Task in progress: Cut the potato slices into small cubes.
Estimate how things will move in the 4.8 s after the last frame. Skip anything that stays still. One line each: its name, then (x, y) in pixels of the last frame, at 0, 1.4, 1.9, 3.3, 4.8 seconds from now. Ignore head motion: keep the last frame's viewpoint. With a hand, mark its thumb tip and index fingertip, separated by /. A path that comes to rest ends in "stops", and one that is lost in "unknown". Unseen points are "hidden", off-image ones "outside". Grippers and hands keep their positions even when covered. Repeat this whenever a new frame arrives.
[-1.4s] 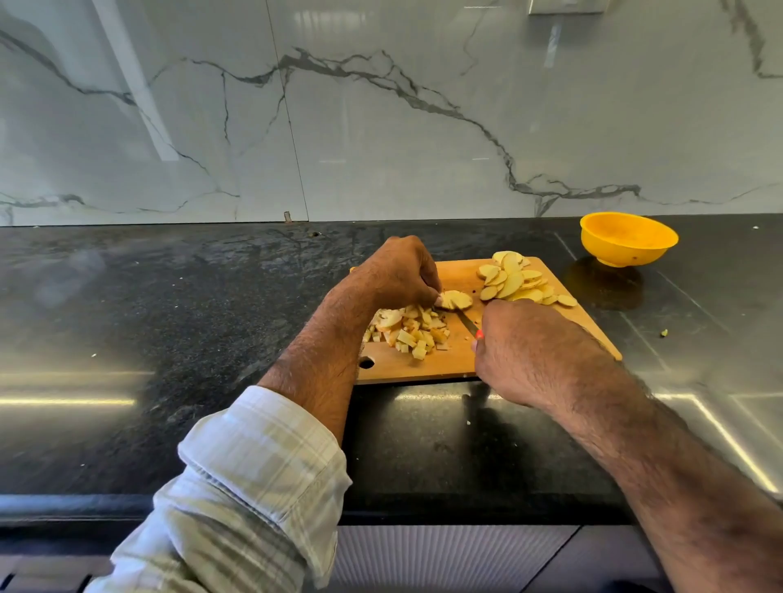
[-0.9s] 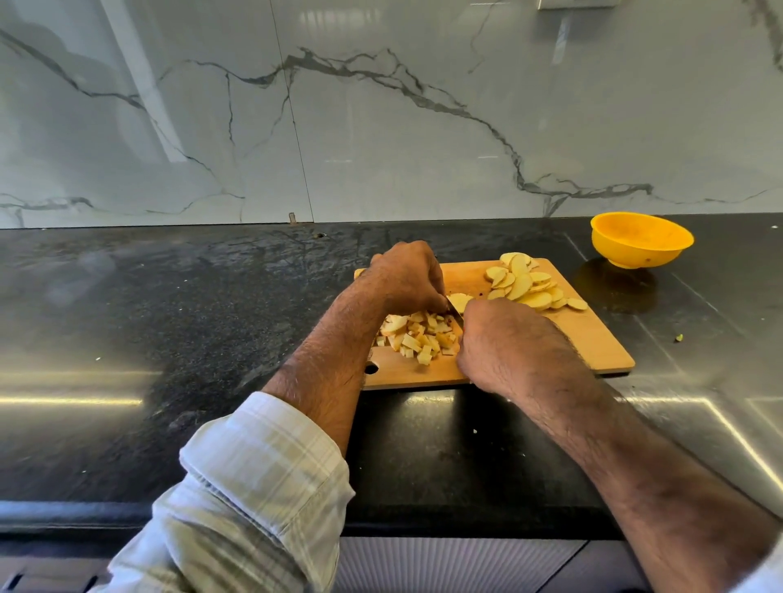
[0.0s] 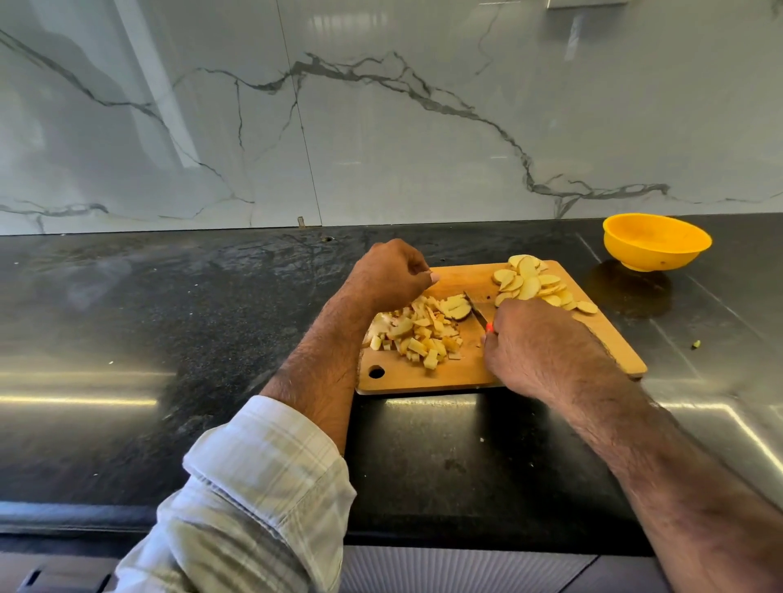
small knife with red handle: (485, 322) (497, 355) (552, 308) (498, 327) (498, 342)
left hand: (435, 271)/(428, 277) (462, 248)/(449, 266) (486, 290)/(477, 274) (481, 314)/(480, 311) (473, 309)/(475, 305)
right hand: (483, 341)/(499, 340) (492, 362)/(512, 372) (559, 316)/(564, 323) (494, 365)/(503, 348) (491, 361)/(500, 354)

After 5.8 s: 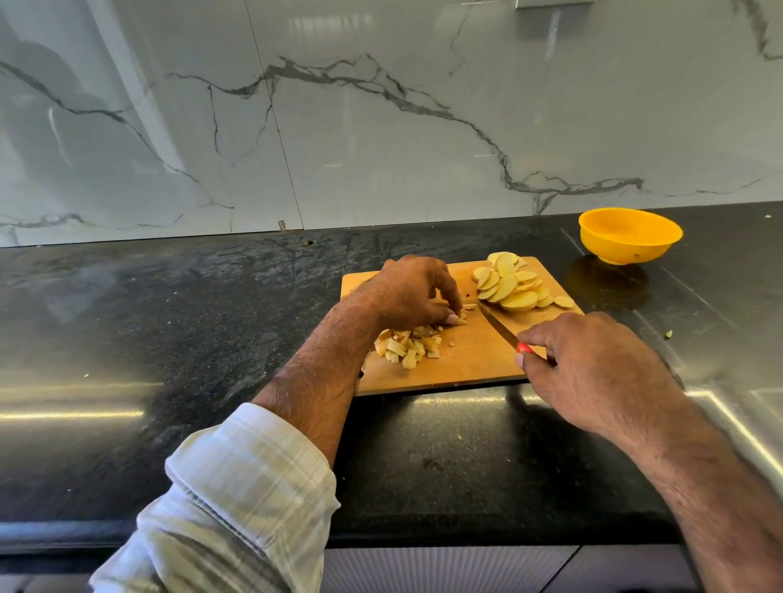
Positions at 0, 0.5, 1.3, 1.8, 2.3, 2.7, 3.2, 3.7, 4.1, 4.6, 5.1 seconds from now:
small knife with red handle: (513, 339) (497, 336) (500, 341) (484, 337) (487, 337) (490, 337) (447, 331) (555, 288) (566, 289) (536, 289) (499, 328)
round potato slice: hidden hidden hidden hidden hidden hidden hidden hidden hidden (470, 295) (458, 311)
left hand: (458, 318)/(458, 311) (463, 315)/(461, 301) (463, 317)/(457, 309) (458, 310)/(457, 305) (457, 313)/(455, 312) (449, 301)/(447, 299) (426, 254)/(422, 261) (500, 295)/(488, 281) (509, 281)/(499, 285) (454, 278)/(452, 285) (455, 309)/(455, 294)
right hand: (511, 346)/(509, 324) (497, 345)/(496, 322) (500, 351)/(505, 331) (483, 349)/(487, 347) (457, 374)/(457, 337) (491, 351)/(491, 351) (445, 342)/(451, 344) (560, 296)/(562, 287) (567, 297)/(567, 292) (539, 299)/(543, 285) (503, 328)/(507, 311)

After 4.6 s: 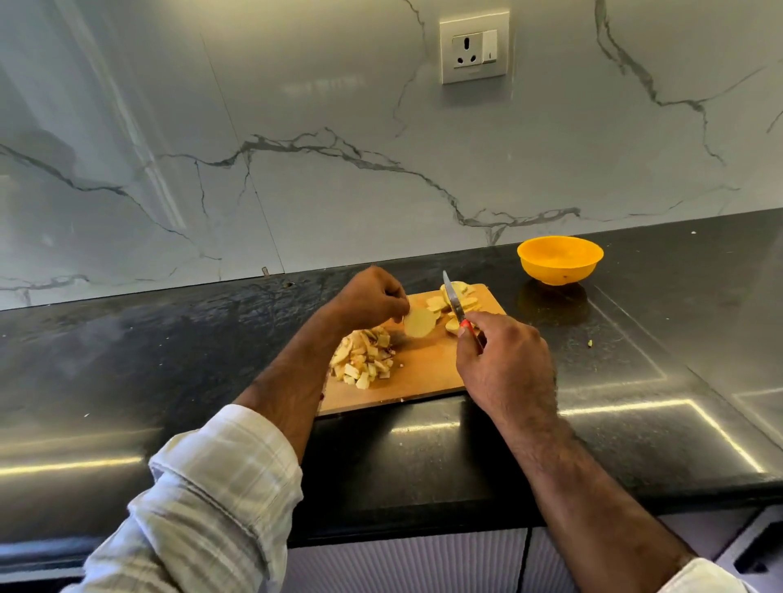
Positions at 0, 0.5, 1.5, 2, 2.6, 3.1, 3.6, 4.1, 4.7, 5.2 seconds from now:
small knife with red handle: (460, 313) (437, 348) (435, 349) (420, 349) (415, 342) (410, 342) (410, 349) (414, 343) (405, 339) (398, 341)
round potato slice: (418, 322) (411, 336) stops
left hand: (404, 307)/(402, 314) (407, 335)/(408, 321) (417, 335)/(408, 325) (416, 335)/(407, 330) (409, 341)/(405, 332) (410, 342)/(403, 339) (407, 341)/(397, 339) (401, 338)/(395, 334) stops
right hand: (461, 321)/(467, 309) (439, 348)/(444, 333) (434, 362)/(448, 360) (419, 393)/(426, 373) (411, 384)/(421, 369) (412, 391)/(417, 365) (407, 390)/(419, 375) (411, 373)/(420, 360) (406, 374)/(416, 356) (401, 390)/(407, 357)

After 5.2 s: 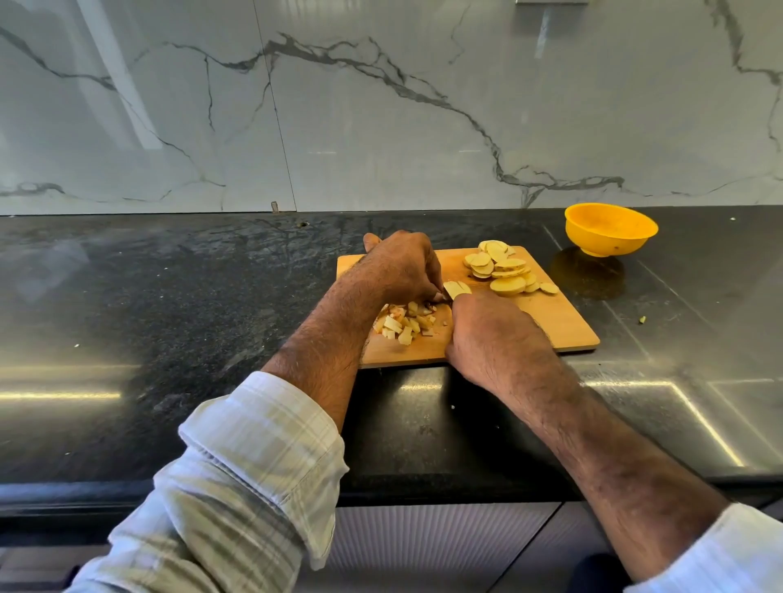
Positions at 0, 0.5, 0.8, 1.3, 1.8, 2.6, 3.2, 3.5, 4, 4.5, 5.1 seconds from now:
small knife with red handle: (448, 297) (503, 313) (504, 307) (497, 305) (493, 312) (493, 314) (491, 307) (477, 312) (468, 298) (462, 304) (465, 307)
left hand: (441, 293)/(437, 289) (481, 295)/(453, 271) (448, 298)/(454, 277) (452, 303)/(454, 283) (430, 278)/(441, 269) (430, 277)/(446, 260) (458, 301)/(458, 275) (458, 294)/(455, 280) (458, 297)/(453, 282) (448, 297)/(447, 280) (439, 298)/(440, 277)
right hand: (449, 350)/(453, 315) (506, 328)/(506, 314) (503, 320)/(506, 298) (496, 319)/(496, 307) (491, 329)/(493, 320) (489, 329)/(491, 318) (486, 326)/(489, 317) (471, 339)/(480, 331) (465, 347)/(470, 320) (457, 352)/(464, 333) (453, 349)/(468, 330)

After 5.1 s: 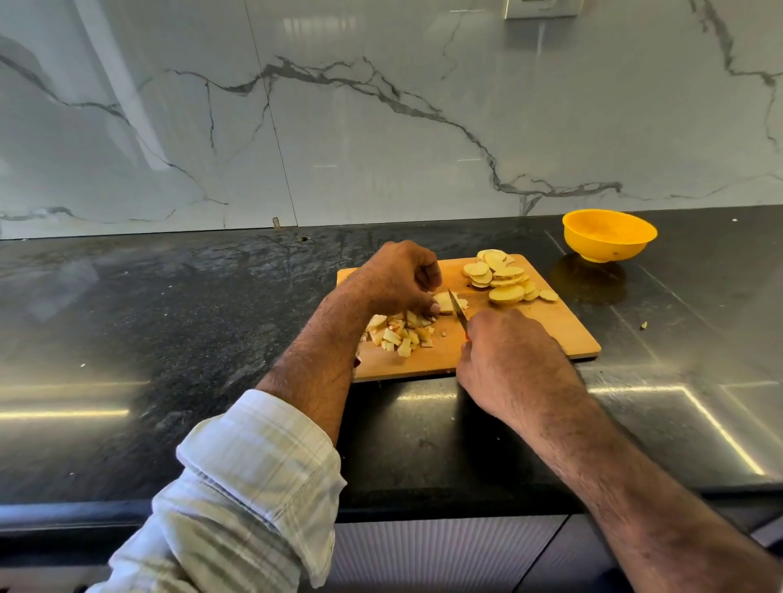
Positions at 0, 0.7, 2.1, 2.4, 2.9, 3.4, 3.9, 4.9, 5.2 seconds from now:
small knife with red handle: (462, 318) (450, 315) (461, 315) (452, 303) (513, 268) (517, 267) (498, 278) (485, 309) (480, 314)
round potato slice: (449, 302) (452, 301) (442, 301) (429, 297) hidden hidden hidden hidden hidden
small potato slice: hidden hidden hidden hidden hidden hidden (455, 249) (459, 300) (459, 303)
left hand: (438, 309)/(438, 287) (436, 314)/(436, 298) (431, 261)/(420, 264) (425, 262)/(417, 266) (454, 271)/(449, 262) (481, 273)/(474, 267) (455, 252)/(450, 247) (456, 290)/(460, 286) (457, 296)/(456, 296)
right hand: (452, 360)/(466, 341) (446, 374)/(456, 348) (451, 340)/(463, 324) (449, 316)/(453, 295) (509, 277)/(520, 267) (509, 277)/(520, 274) (494, 286)/(504, 283) (484, 320)/(490, 313) (474, 324)/(478, 312)

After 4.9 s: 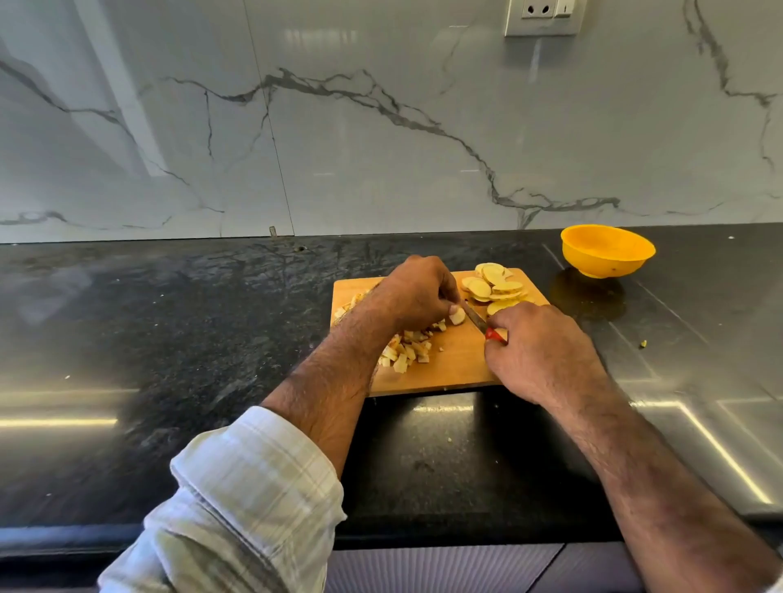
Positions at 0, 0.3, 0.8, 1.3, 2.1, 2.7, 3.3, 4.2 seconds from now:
left hand: (453, 305)/(458, 300) (455, 311)/(454, 311) (454, 313)/(448, 312) (451, 310)/(446, 311) (449, 309)/(457, 299) (461, 310)/(458, 304) (452, 304)/(453, 300) (455, 308)/(447, 309)
right hand: (482, 336)/(489, 329) (473, 341)/(476, 328) (464, 360)/(478, 338) (465, 351)/(475, 338) (482, 344)/(489, 340) (476, 352)/(478, 340) (494, 338)/(497, 323) (485, 331)/(490, 322)

